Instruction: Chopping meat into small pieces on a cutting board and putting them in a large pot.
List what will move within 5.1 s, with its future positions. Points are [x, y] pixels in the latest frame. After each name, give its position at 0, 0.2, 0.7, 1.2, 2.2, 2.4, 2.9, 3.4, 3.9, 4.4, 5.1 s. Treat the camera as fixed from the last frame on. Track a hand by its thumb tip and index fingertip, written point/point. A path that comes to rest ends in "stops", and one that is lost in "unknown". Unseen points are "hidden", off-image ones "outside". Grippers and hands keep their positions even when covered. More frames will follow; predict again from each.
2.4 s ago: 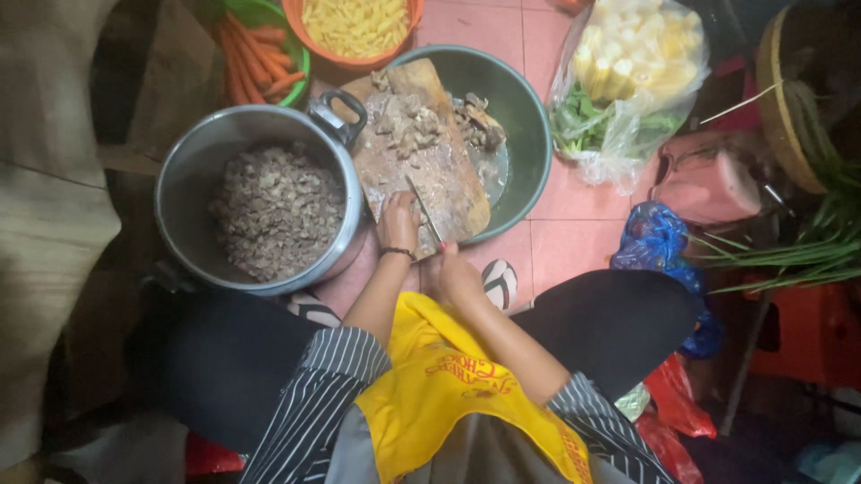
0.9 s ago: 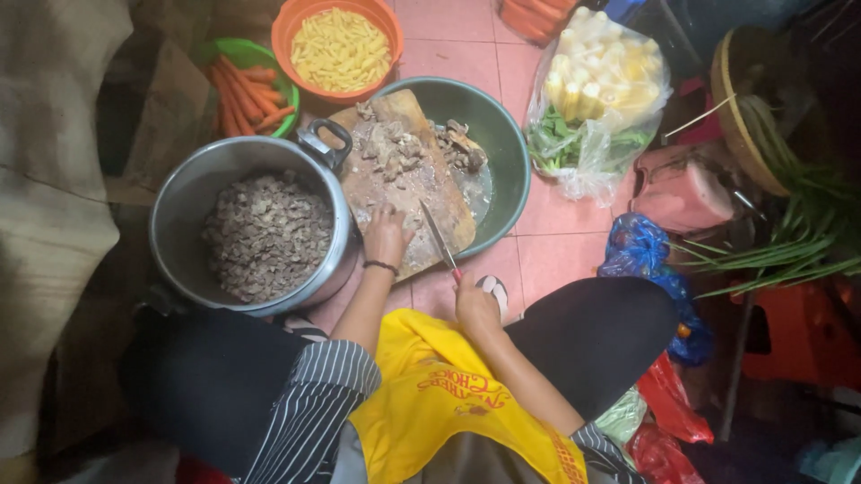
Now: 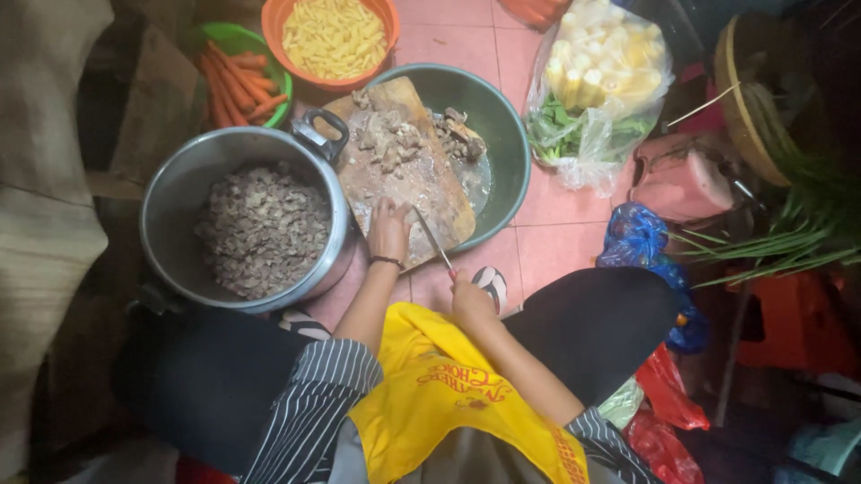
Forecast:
red-handled knife: [437, 247] [432, 240] [426, 238] [427, 245] [404, 220] [413, 238] [420, 245] [415, 249] [400, 231] [404, 241] [445, 239]
left hand: [409, 224]/[409, 206] [408, 225]/[404, 210] [404, 222]/[402, 212] [404, 225]/[402, 215] [397, 223]/[398, 217] [395, 224]/[393, 216] [392, 225]/[392, 216] [387, 228]/[387, 218] [386, 226]/[385, 219] [383, 227]/[385, 224] [379, 233]/[377, 221]
right hand: [453, 289]/[461, 283] [456, 280]/[462, 278] [441, 287]/[450, 269] [448, 281]/[451, 276] [428, 255]/[432, 251] [432, 277]/[439, 265] [445, 282]/[451, 277] [441, 289]/[444, 278] [413, 275]/[424, 267] [418, 292]/[428, 279] [466, 274]/[465, 268]

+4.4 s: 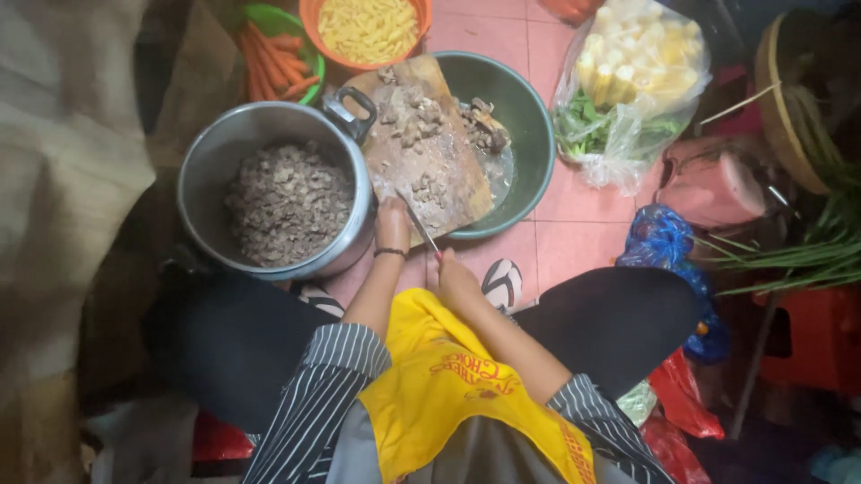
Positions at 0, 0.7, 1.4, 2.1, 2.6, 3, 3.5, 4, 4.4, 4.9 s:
red-handled knife: [421, 227] [462, 228] [465, 232] [466, 233] [465, 231] [465, 231] [466, 230] [466, 228] stops
wooden cutting board: [418, 151] [421, 173] [424, 185] stops
portion of cooked meat: [421, 191] [426, 210] [427, 217] [333, 156] hidden hidden hidden hidden hidden hidden
left hand: [402, 213]/[404, 210] [397, 218]/[396, 207] [443, 232]/[437, 215] [349, 152]/[347, 155] [409, 223]/[389, 199] [415, 247]/[419, 237] [375, 202]/[378, 199] [259, 155]/[259, 161] [319, 239]/[329, 230] [276, 154]/[273, 158]
right hand: [432, 278]/[442, 266] [480, 264]/[479, 259] [478, 271]/[487, 267] [480, 273]/[488, 267] [482, 270]/[490, 266] [484, 269]/[492, 266] [485, 269]/[494, 264] [485, 266]/[493, 264] stops

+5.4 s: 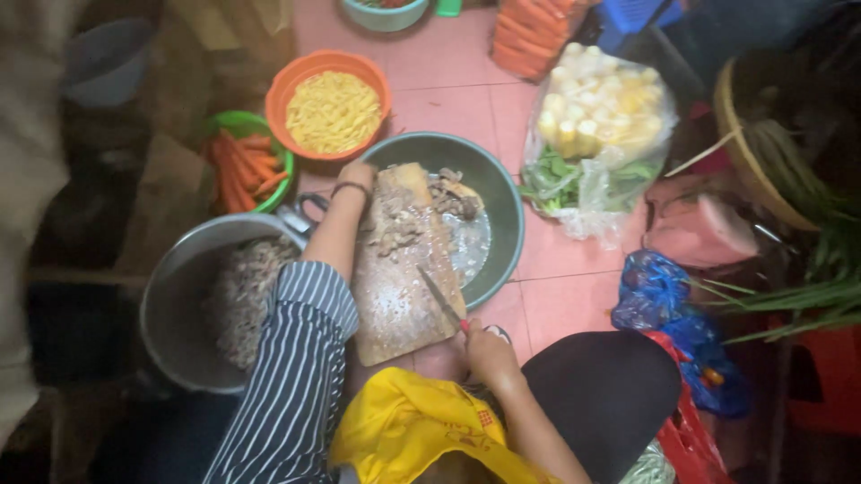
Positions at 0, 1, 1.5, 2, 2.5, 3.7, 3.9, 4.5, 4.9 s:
red-handled knife: [444, 300] [408, 309] [404, 306] [411, 314] [404, 314] [436, 271] [436, 270] [439, 271] [436, 278]
small chunk of cooked meat: [368, 220] [374, 283] [379, 284] [371, 284] [375, 282] [395, 290] [399, 288] hidden hidden
left hand: [370, 170]/[369, 171] [379, 289]/[378, 284] [382, 290]/[380, 287] [371, 287]/[370, 282] [372, 283]/[370, 282] [391, 303]/[397, 299] [399, 300]/[403, 297] [274, 273]/[248, 255] [393, 194]/[401, 184]
right hand: [471, 337]/[477, 331] [440, 352]/[448, 344] [431, 342]/[436, 336] [431, 369]/[443, 350] [431, 355]/[441, 348] [449, 316]/[461, 311] stops

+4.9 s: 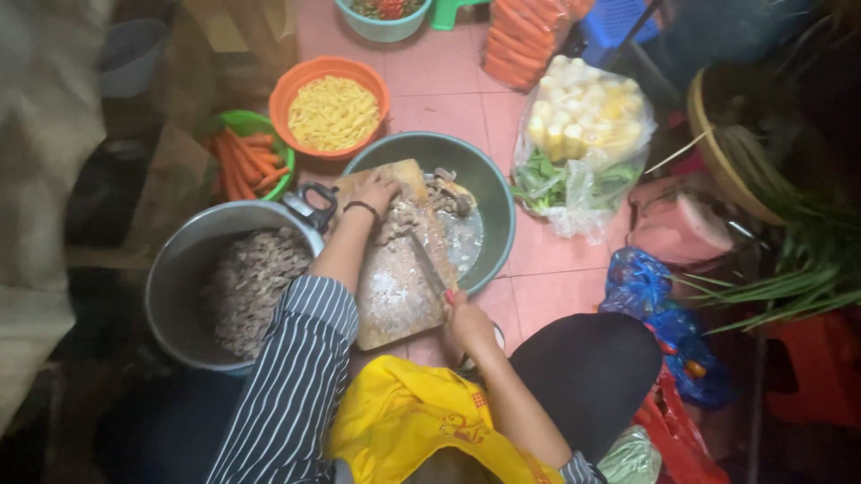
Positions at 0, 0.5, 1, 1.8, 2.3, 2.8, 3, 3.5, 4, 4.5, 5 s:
red-handled knife: [432, 272] [424, 270] [416, 280] [406, 293] [398, 294] [405, 301] [401, 295] [405, 292] [410, 291] [402, 294] [383, 283]
pile of cooked meat chunks: [396, 218] [402, 230] [394, 242] [386, 236] stops
left hand: [390, 193]/[398, 185] [372, 219]/[373, 216] [371, 270]/[367, 267] [382, 285]/[380, 278] [383, 280]/[381, 277] [380, 278]/[384, 279] [378, 280]/[390, 267] [384, 283]/[377, 281] [359, 267]/[359, 259] [377, 284]/[372, 284] [377, 283]/[376, 277]
right hand: [448, 306]/[458, 300] [443, 305]/[452, 301] [438, 312]/[444, 306] [435, 339]/[436, 326] [414, 326]/[420, 318] [418, 340]/[425, 324] [416, 321]/[420, 312] [431, 327]/[435, 325] [432, 326]/[439, 324] [429, 336]/[435, 329] [401, 325]/[410, 318]

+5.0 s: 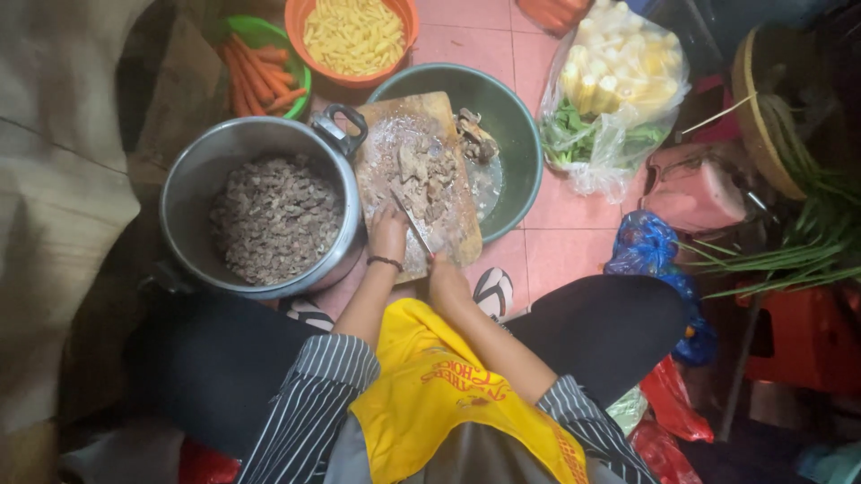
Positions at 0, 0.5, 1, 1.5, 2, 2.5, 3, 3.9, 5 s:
red-handled knife: [414, 226] [427, 245] [421, 233] [426, 247] [427, 250] [428, 247] [427, 251] [449, 239] [435, 243]
left hand: [404, 226]/[403, 220] [409, 224]/[405, 220] [410, 222]/[406, 219] [402, 221]/[400, 216] [400, 218]/[398, 209] [394, 217]/[398, 215] [392, 211]/[388, 200] [424, 216]/[423, 199] [413, 224]/[414, 212]
right hand: [429, 269]/[438, 263] [446, 292]/[454, 280] [434, 271]/[444, 269] [441, 297]/[453, 280] [444, 286]/[451, 281] [443, 288]/[451, 278] [443, 296]/[455, 282] [461, 279]/[471, 278] [445, 280]/[455, 276]

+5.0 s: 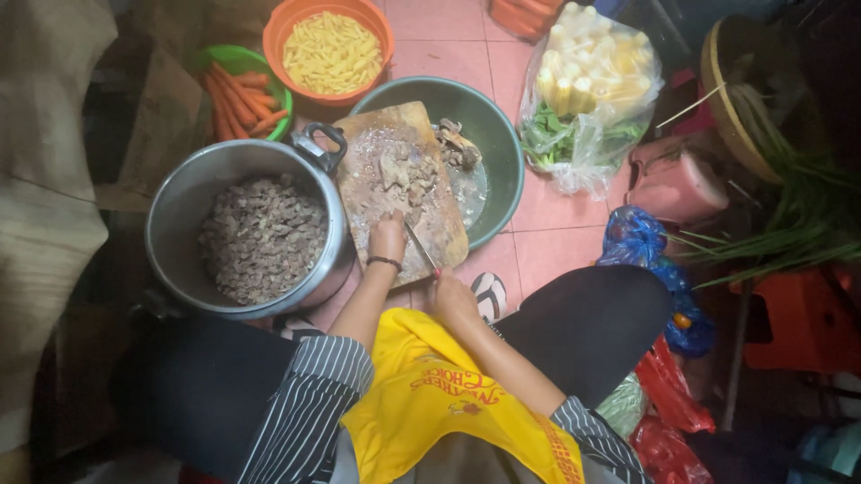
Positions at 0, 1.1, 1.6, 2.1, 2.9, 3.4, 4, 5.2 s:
red-handled knife: [421, 247] [438, 231] [448, 214] [421, 232] [420, 241] [418, 243] [416, 246] [461, 227]
left hand: [399, 230]/[399, 218] [361, 206]/[359, 209] [414, 219]/[402, 205] [410, 234]/[406, 220] [402, 226]/[400, 218] [401, 224]/[398, 218] [396, 223]/[393, 218] [400, 213]/[401, 208]
right hand: [434, 283]/[443, 279] [449, 268]/[459, 267] [456, 258]/[463, 252] [440, 274]/[443, 265] [437, 275]/[439, 277] [427, 288]/[437, 276] [423, 287]/[437, 275] [471, 267]/[482, 263]

